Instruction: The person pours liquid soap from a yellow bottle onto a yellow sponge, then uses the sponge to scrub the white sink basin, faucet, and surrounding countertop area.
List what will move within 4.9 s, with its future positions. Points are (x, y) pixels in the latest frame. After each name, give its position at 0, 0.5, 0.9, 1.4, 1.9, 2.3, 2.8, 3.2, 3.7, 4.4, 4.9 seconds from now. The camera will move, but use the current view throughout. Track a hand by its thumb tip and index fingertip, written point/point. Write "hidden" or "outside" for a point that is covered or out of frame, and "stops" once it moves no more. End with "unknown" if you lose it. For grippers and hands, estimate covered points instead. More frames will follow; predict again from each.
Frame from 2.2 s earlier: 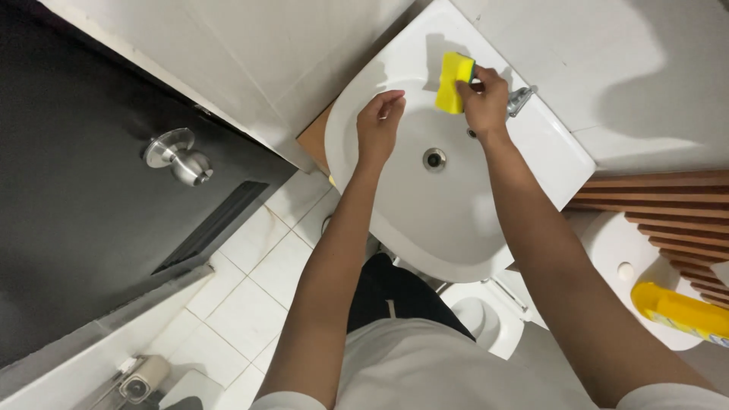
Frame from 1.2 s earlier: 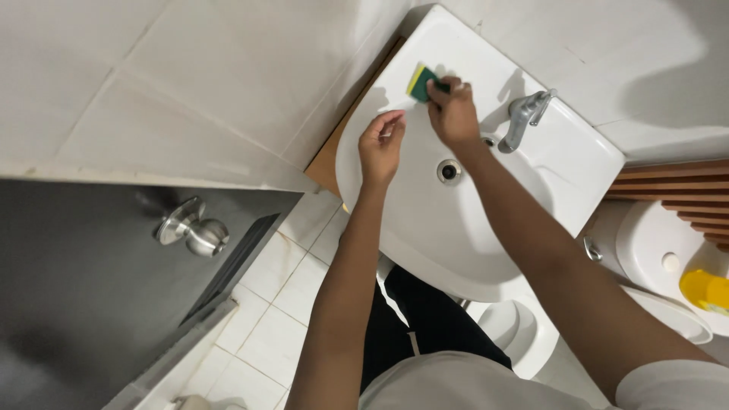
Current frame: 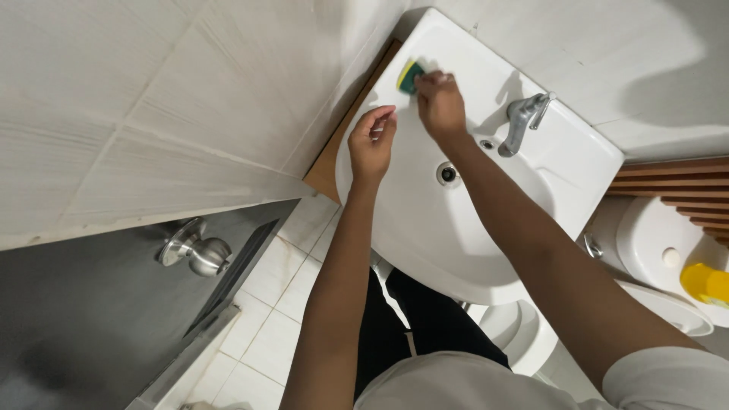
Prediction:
yellow and green sponge: (413, 79) (406, 63) (428, 39) (428, 27) (429, 36) (399, 62) (365, 120) (429, 63) (442, 46) (449, 49) (381, 94)
left hand: (392, 117)/(393, 108) (384, 120)/(386, 112) (387, 126)/(388, 115) (393, 126)/(394, 117) (378, 127)/(381, 118) (361, 133)/(363, 124) (355, 138)/(354, 129) (365, 137)/(369, 128) (391, 133)/(394, 123) (392, 122)/(396, 114) (367, 129)/(370, 120)
right hand: (424, 88)/(414, 83) (418, 67)/(414, 65) (439, 45)/(429, 34) (443, 37)/(427, 20) (439, 46)/(435, 37) (411, 69)/(413, 62) (369, 137)/(364, 126) (442, 75)/(429, 60) (449, 59)/(440, 43) (452, 71)/(448, 60) (392, 108)/(388, 99)

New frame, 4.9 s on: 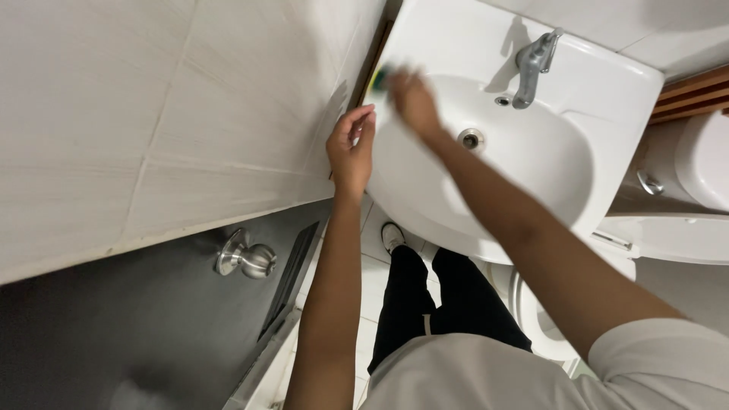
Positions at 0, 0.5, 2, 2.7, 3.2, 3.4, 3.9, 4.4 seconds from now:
yellow and green sponge: (383, 81) (373, 107) (375, 176) (438, 222) (486, 231) (426, 204) (439, 212) (456, 220)
left hand: (370, 117)/(372, 108) (362, 137)/(359, 126) (362, 190)/(360, 181) (405, 225)/(404, 217) (425, 212)/(426, 206) (426, 214)/(429, 207) (440, 220)/(445, 214) (449, 219)/(456, 213)
right hand: (396, 92)/(390, 84) (382, 117)/(374, 110) (383, 185)/(374, 180) (446, 230)/(435, 224) (493, 243)/(484, 234) (418, 219)/(414, 217) (433, 223)/(426, 218) (455, 229)/(451, 221)

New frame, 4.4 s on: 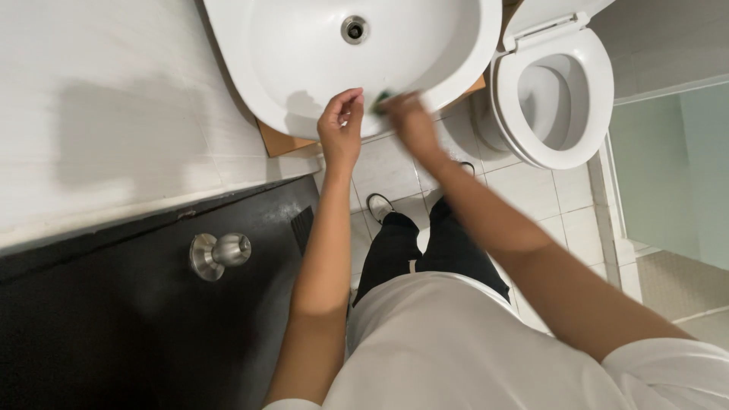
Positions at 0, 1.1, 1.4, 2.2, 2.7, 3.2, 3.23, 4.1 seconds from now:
yellow and green sponge: (383, 104) (406, 97) (441, 74) outside outside outside outside outside
left hand: (359, 100)/(359, 90) (381, 78)/(384, 72) (395, 84)/(396, 75) (426, 34)/(428, 28) (417, 5)/outside outside outside outside
right hand: (388, 112)/(380, 109) (413, 107)/(403, 99) (448, 79)/(436, 77) outside outside outside outside outside

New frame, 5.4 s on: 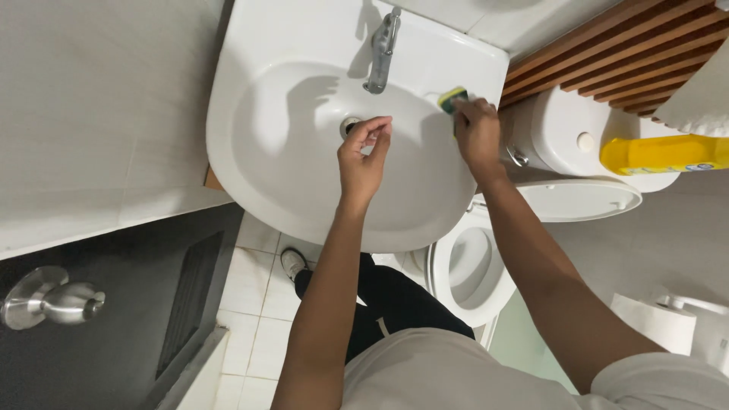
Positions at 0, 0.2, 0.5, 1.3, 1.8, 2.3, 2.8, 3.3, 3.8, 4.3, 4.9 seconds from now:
yellow and green sponge: (454, 101) (496, 67) (425, 66) (453, 65) (447, 52) (443, 76) (486, 91) (474, 78) (436, 73) (426, 78) (453, 114)
left hand: (386, 130)/(389, 120) (383, 134)/(387, 123) (384, 134)/(387, 123) (373, 142)/(375, 132) (374, 136)/(376, 127) (380, 131)/(380, 119) (381, 126)/(382, 113) (356, 110)/(361, 103) (305, 90)/(310, 84) (339, 101)/(345, 96) (368, 105)/(373, 99)
right hand: (462, 114)/(452, 102) (505, 77)/(493, 62) (432, 74)/(420, 71) (461, 71)/(447, 60) (450, 63)/(442, 49) (444, 88)/(439, 80) (491, 101)/(488, 92) (479, 87)/(476, 74) (441, 86)/(436, 73) (425, 96)/(415, 71) (451, 135)/(443, 113)

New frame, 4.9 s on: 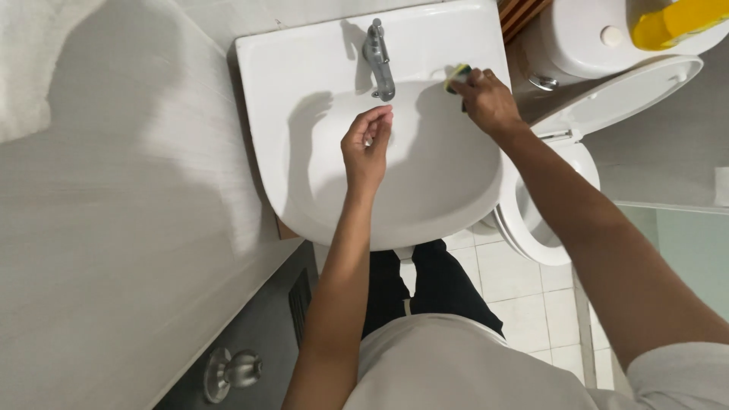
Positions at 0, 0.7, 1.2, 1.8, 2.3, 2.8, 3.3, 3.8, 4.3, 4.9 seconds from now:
yellow and green sponge: (460, 80) (441, 61) (305, 53) (319, 43) (324, 37) (340, 30) (335, 72) (411, 48) (381, 21) (417, 52)
left hand: (387, 118)/(389, 110) (356, 139)/(357, 132) (307, 150)/(309, 141) (300, 149)/(302, 140) (292, 143)/(294, 135) (295, 151)/(296, 142) (316, 149)/(318, 139) (333, 146)/(334, 136) (338, 141)/(338, 132) (354, 146)/(353, 137)
right hand: (467, 99)/(450, 83) (451, 69)/(442, 54) (321, 61)/(301, 48) (325, 63)/(320, 41) (284, 78)/(313, 36) (297, 60)/(330, 29) (323, 113)/(331, 83) (404, 79)/(403, 55) (387, 38)/(383, 47) (436, 75)/(429, 75)

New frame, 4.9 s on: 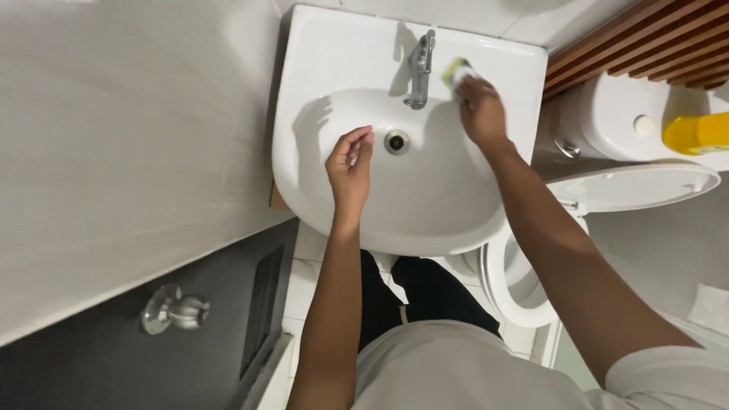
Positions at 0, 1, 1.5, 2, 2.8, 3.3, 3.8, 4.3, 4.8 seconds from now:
yellow and green sponge: (459, 75) (361, 65) (359, 72) (443, 77) (476, 97) (500, 109) (515, 114) (485, 154) (432, 219)
left hand: (368, 138)/(370, 130) (312, 157)/(315, 148) (308, 160)/(313, 153) (331, 161)/(335, 153) (393, 158)/(396, 151) (428, 159)/(431, 149) (433, 165)/(435, 155) (429, 194)/(431, 185) (392, 210)/(394, 203)
right hand: (469, 102)/(463, 101) (365, 81)/(356, 64) (364, 93)/(356, 74) (432, 104)/(428, 78) (485, 122)/(472, 105) (504, 125)/(503, 110) (518, 128)/(516, 114) (477, 170)/(481, 171) (432, 222)/(433, 215)

